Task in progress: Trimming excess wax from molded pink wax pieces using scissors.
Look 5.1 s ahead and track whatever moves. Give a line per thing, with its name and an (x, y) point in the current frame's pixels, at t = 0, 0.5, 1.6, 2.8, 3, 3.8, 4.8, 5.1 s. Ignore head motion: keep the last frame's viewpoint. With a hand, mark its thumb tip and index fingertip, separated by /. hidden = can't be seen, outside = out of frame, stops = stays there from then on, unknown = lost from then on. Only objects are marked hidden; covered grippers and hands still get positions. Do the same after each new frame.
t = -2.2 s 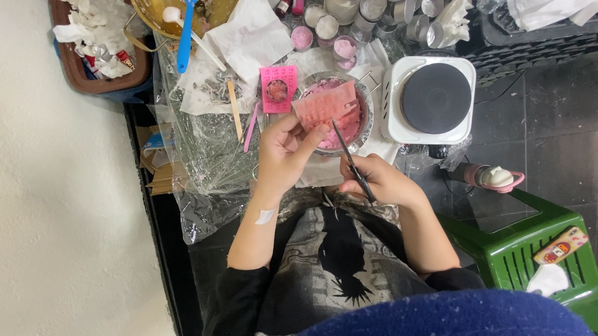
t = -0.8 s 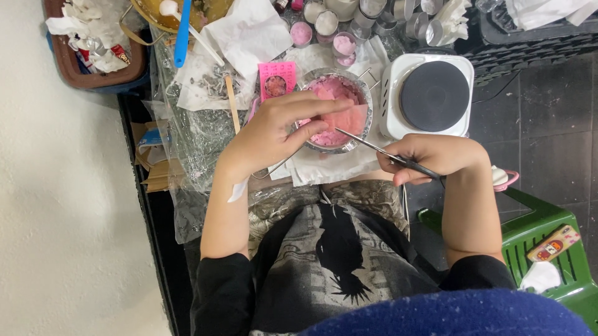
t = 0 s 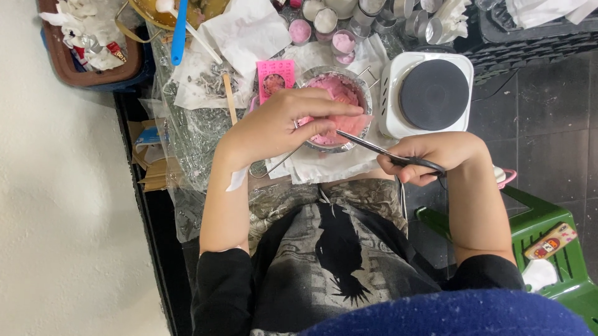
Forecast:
black-handled scissors: (392, 155) (395, 155) (388, 99) (389, 93) (385, 94) (343, 137) (372, 113) (372, 112)
thin pink wax sheet: (346, 125) (345, 133) (345, 120) (336, 120) (335, 120) (322, 147) (340, 127) (340, 126)
left hand: (336, 129)/(362, 110) (341, 133)/(367, 119) (336, 121)/(341, 106) (323, 109)/(321, 101) (319, 103)/(317, 93) (322, 105)/(321, 95) (274, 81)/(269, 83) (271, 88)/(270, 81)
right hand: (406, 177)/(413, 175) (406, 178)/(414, 174) (357, 126)/(359, 117) (352, 115)/(357, 117) (350, 115)/(354, 117) (331, 166)/(324, 149) (344, 131)/(343, 123) (346, 131)/(347, 128)

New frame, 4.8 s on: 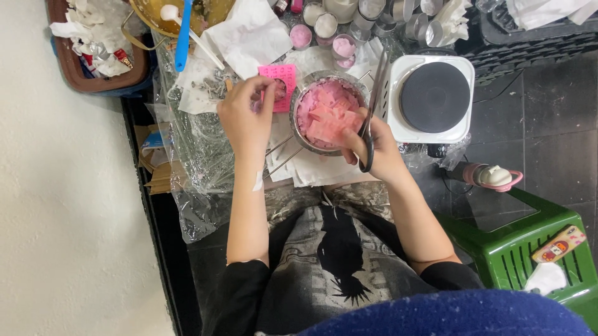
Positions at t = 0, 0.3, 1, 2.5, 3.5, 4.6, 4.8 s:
black-handled scissors: (372, 114) (372, 113) (374, 110) (346, 157) (346, 157) (354, 157) (357, 158)
thin pink wax sheet: (340, 129) (340, 127) (339, 130) (313, 86) (320, 85) (337, 97) (340, 102)
left hand: (274, 84)/(269, 86) (271, 91)/(270, 84) (333, 129)/(333, 104) (310, 110)/(290, 89) (321, 115)/(298, 91) (323, 120)/(316, 97) (320, 115)/(321, 94)
right hand: (344, 132)/(343, 125) (346, 132)/(347, 129) (348, 130)/(350, 120) (333, 180)/(343, 171) (334, 184)/(345, 175) (342, 184)/(358, 177) (347, 185)/(364, 173)

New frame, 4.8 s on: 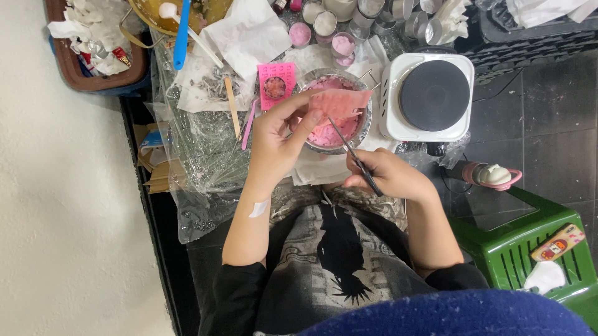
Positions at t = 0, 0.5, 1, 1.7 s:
black-handled scissors: (356, 159) (368, 160) (375, 159) (382, 132)
thin pink wax sheet: (339, 104) (344, 118) (347, 121) (356, 88)
left hand: (319, 116)/(320, 95) (323, 120)/(330, 103) (335, 122)/(348, 107) (349, 99)/(329, 65)
right hand: (346, 186)/(363, 174) (370, 190)/(380, 178) (381, 187)/(389, 179) (384, 160)/(390, 157)

